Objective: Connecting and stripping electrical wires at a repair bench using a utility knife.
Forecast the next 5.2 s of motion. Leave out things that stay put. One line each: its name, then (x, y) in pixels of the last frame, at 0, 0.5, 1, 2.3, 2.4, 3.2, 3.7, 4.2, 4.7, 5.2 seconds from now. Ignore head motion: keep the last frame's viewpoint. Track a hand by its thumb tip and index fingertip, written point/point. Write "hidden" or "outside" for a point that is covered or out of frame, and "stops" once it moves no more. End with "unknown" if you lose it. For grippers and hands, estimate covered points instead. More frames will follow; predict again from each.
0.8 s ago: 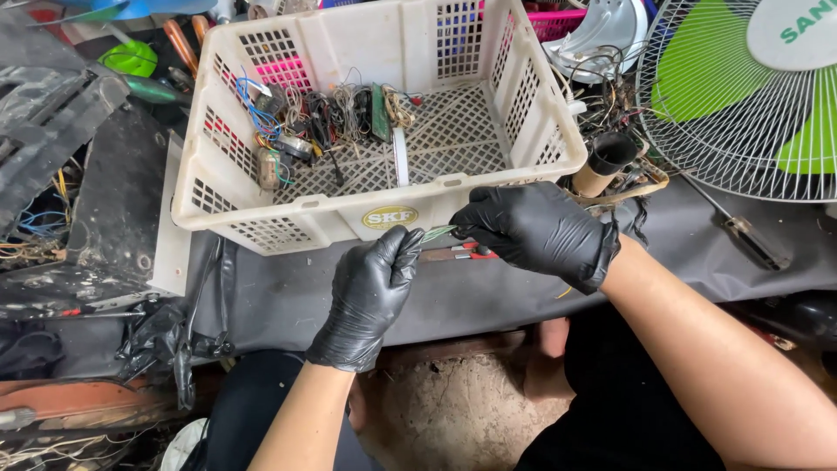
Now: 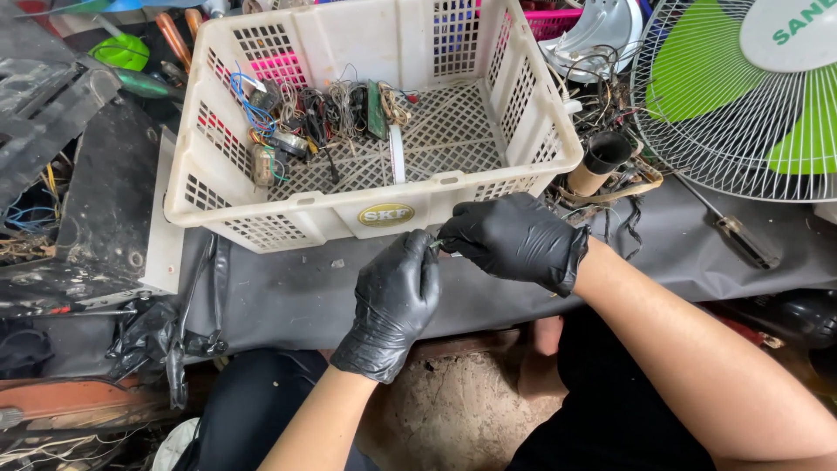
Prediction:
thin green wire bundle: (435, 243) (427, 229) (440, 230) (396, 219) (397, 221) (406, 247) (411, 246) (410, 249) (396, 246) (403, 219)
left hand: (430, 253)/(431, 249) (415, 242)/(414, 247) (431, 244)/(441, 244) (395, 224)/(409, 221) (391, 223)/(405, 222) (407, 227)/(414, 212) (401, 220)/(413, 222) (388, 222)/(395, 213) (377, 219)/(380, 208) (409, 232)/(414, 217)
right hand: (452, 245)/(458, 246) (472, 217)/(450, 207) (455, 203)/(448, 200) (422, 229)/(414, 215) (420, 231)/(413, 223) (395, 253)/(395, 239) (410, 250)/(401, 254) (413, 258)/(404, 261) (403, 261)/(416, 292) (420, 240)/(415, 262)

